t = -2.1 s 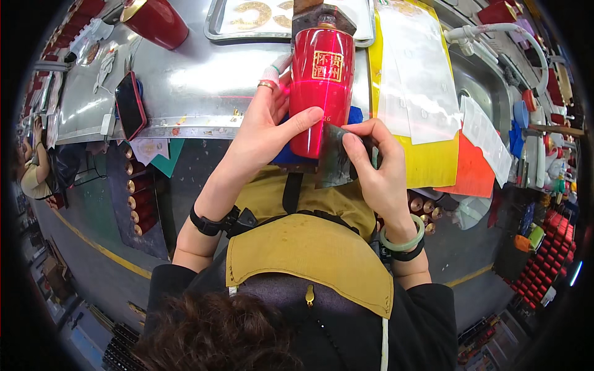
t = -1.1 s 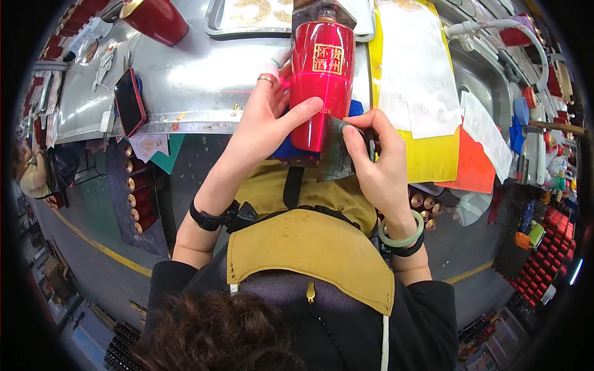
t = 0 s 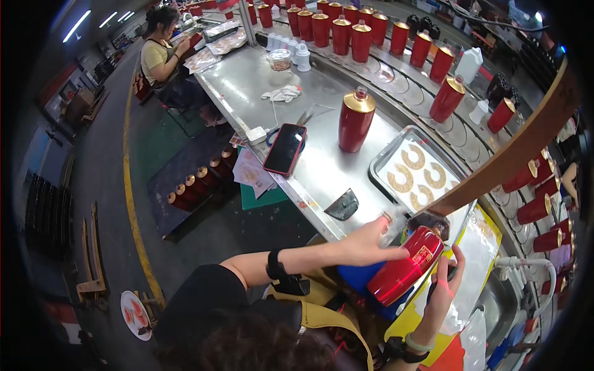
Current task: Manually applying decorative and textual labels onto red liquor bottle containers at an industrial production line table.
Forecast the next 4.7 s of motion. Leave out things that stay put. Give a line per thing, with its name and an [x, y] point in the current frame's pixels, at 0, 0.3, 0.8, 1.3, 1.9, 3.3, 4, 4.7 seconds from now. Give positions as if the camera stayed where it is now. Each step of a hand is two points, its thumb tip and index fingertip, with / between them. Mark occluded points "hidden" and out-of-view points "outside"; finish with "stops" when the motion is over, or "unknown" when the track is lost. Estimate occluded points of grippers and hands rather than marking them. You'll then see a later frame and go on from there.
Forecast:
red bottle with gold character label: [407, 264] [402, 262] [406, 263] [405, 262] [408, 263] [420, 253] [420, 253] [409, 261]
black squeegee with green edge: [433, 289] [439, 266] [440, 266] [439, 265] [441, 266] hidden hidden hidden
left hand: [404, 254]/[404, 211] [404, 269]/[414, 239] [403, 277]/[405, 234] [402, 276]/[407, 232] [403, 277]/[408, 232] [380, 208]/[385, 203] [386, 211]/[393, 211] [392, 224]/[397, 230]
right hand: [442, 257]/[453, 245] [432, 249]/[440, 239] [424, 250]/[438, 240] [421, 250]/[437, 240] [443, 259]/[458, 246] [379, 285]/[383, 279] [449, 245]/[453, 234] [405, 280]/[407, 275]

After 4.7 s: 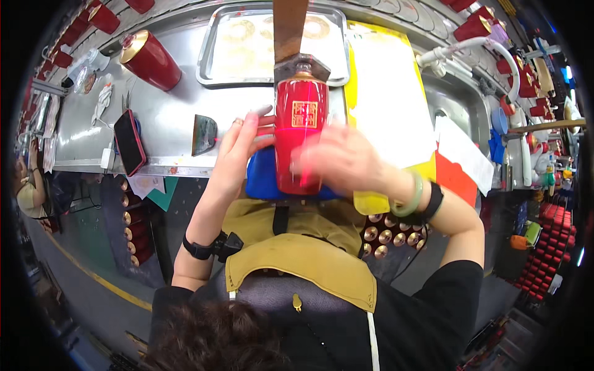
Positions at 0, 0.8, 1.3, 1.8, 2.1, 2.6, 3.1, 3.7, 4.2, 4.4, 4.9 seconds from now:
red bottle with gold character label: [301, 130] [356, 184] [451, 266] [392, 254] [388, 253] [404, 250] hidden hidden hidden hidden hidden
plain red bottle with gold shoulder: [151, 60] [151, 60] [151, 60] [151, 60] [151, 60] [133, 58] [143, 69] [228, 110] [211, 104] [183, 97] [201, 99]
black squeegee with green edge: hidden [428, 160] [457, 297] hidden hidden hidden [463, 181] [425, 113] [393, 71] [381, 59] [383, 105]
gold C-shaped decal: hidden hidden hidden hidden hidden hidden hidden hidden hidden [365, 37] [355, 74]
left hand: [247, 113]/[268, 109] [351, 222]/[349, 152] [393, 184]/[424, 151] [313, 100]/[338, 78] [162, 30]/[152, 4] [130, 25]/[114, 31] [141, 54]/[127, 50] [256, 128]/[222, 89] [196, 90]/[206, 73] [148, 85]/[184, 64] [168, 80]/[196, 66]
right hand: [313, 153]/[306, 149] [397, 159]/[401, 145] [460, 282]/[461, 283] [394, 261]/[395, 260] [387, 255]/[387, 257] [425, 259]/[426, 257] [459, 163]/[459, 151] [341, 51]/[334, 46] [349, 46]/[362, 51] [365, 39]/[365, 45] [361, 72]/[345, 58]

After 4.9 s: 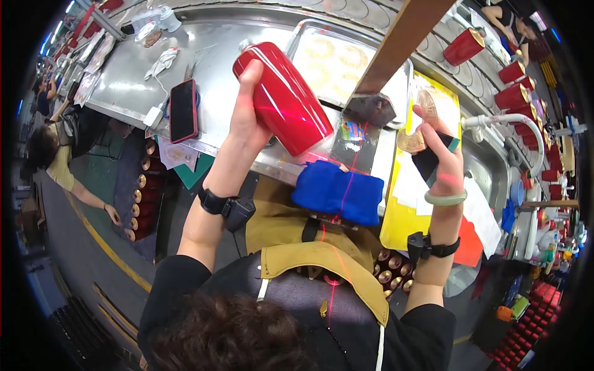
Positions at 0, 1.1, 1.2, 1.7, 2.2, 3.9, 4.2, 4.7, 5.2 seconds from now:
plain red bottle with gold shoulder: [283, 98] [318, 127] stops
black squeegee with green edge: [433, 158] [406, 164] [405, 165] [372, 156] [365, 147] stops
gold C-shaped decal: [420, 125] [402, 124] [402, 124] [329, 140] [324, 140] stops
left hand: [261, 68]/[284, 66] [319, 149]/[287, 86] [306, 156]/[274, 90] [297, 141]/[270, 89] [299, 136]/[269, 85] [302, 129]/[281, 90] stops
right hand: [426, 126]/[414, 109] [390, 138]/[400, 103] [383, 140]/[400, 99] [342, 146]/[358, 110] [339, 136]/[351, 111] [336, 130]/[350, 105] stops

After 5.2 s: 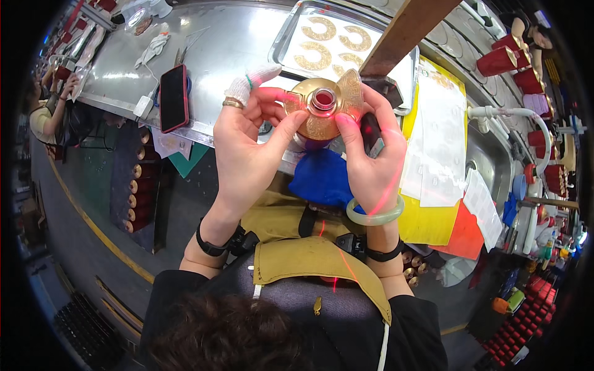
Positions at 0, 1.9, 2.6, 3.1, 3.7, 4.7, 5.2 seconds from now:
plain red bottle with gold shoulder: [318, 116] [318, 116] [318, 116] [318, 116] [318, 116] [318, 116] [325, 105]
gold C-shaped decal: [322, 127] [319, 115] [322, 116] [321, 117] [317, 119] [318, 121] [332, 114]
left hand: [299, 117]/[275, 71] [302, 101]/[285, 64] [303, 103]/[285, 61] [302, 102]/[283, 62] [297, 102]/[280, 62] [287, 88]/[277, 67] [333, 139]/[321, 98]
right hand: [339, 117]/[353, 88] [336, 107]/[349, 83] [335, 108]/[350, 84] [336, 109]/[349, 86] [324, 112]/[346, 81] [324, 117]/[348, 76] [342, 112]/[363, 89]

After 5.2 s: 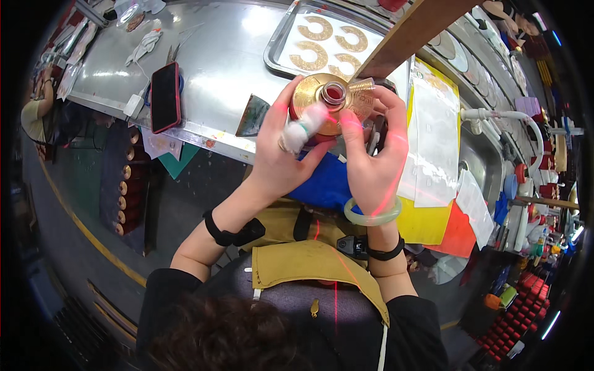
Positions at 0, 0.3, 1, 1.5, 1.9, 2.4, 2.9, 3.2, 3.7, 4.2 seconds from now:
black squeegee with green edge: [377, 134] [375, 131] [382, 125] [381, 127] [386, 120] [369, 138] [374, 136] stops
gold C-shaped decal: [331, 117] [326, 117] [327, 116] [326, 123] [326, 120] [328, 124] [318, 132] [322, 132] [327, 132] [328, 131]
left hand: [330, 142]/[320, 101] [329, 137]/[311, 100] [352, 137]/[311, 82] [340, 138]/[314, 93] [345, 138]/[317, 82] [333, 143]/[310, 91] [326, 150]/[309, 108] [314, 127]/[301, 82] [323, 129]/[305, 77] [330, 127]/[308, 79]
right hand: [342, 116]/[363, 93] [345, 114]/[362, 90] [353, 108]/[364, 85] [351, 114]/[368, 81] [353, 110]/[373, 75] [319, 134]/[354, 88] [331, 131]/[340, 96] [341, 120]/[345, 101] stops

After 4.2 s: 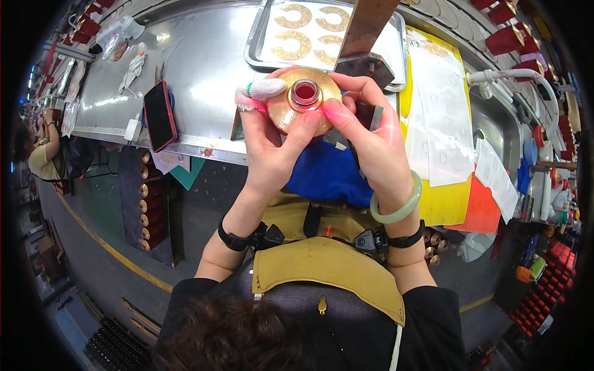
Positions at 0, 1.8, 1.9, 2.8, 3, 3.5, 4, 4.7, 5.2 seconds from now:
black squeegee with green edge: [368, 116] [373, 95] [354, 103] [363, 105] [362, 103] [362, 104] [325, 118] [324, 114] [323, 111]
gold C-shaped decal: [313, 121] [310, 118] [310, 118] [313, 121] [312, 119] [314, 110] [309, 113] [314, 112] [313, 104]
left hand: [314, 116]/[281, 70] [332, 130]/[292, 82] [331, 130]/[292, 81] [283, 99]/[303, 75] [286, 102]/[303, 73] [342, 137]/[315, 94] [338, 124]/[290, 81] [334, 120]/[284, 79] [337, 117]/[285, 85]
right hand: [323, 106]/[328, 85] [371, 108]/[364, 78] [364, 119]/[355, 96] [322, 117]/[326, 82] [322, 115]/[327, 82] [322, 114]/[326, 78] [367, 128]/[347, 103] [343, 175]/[321, 167] [355, 130]/[331, 122]

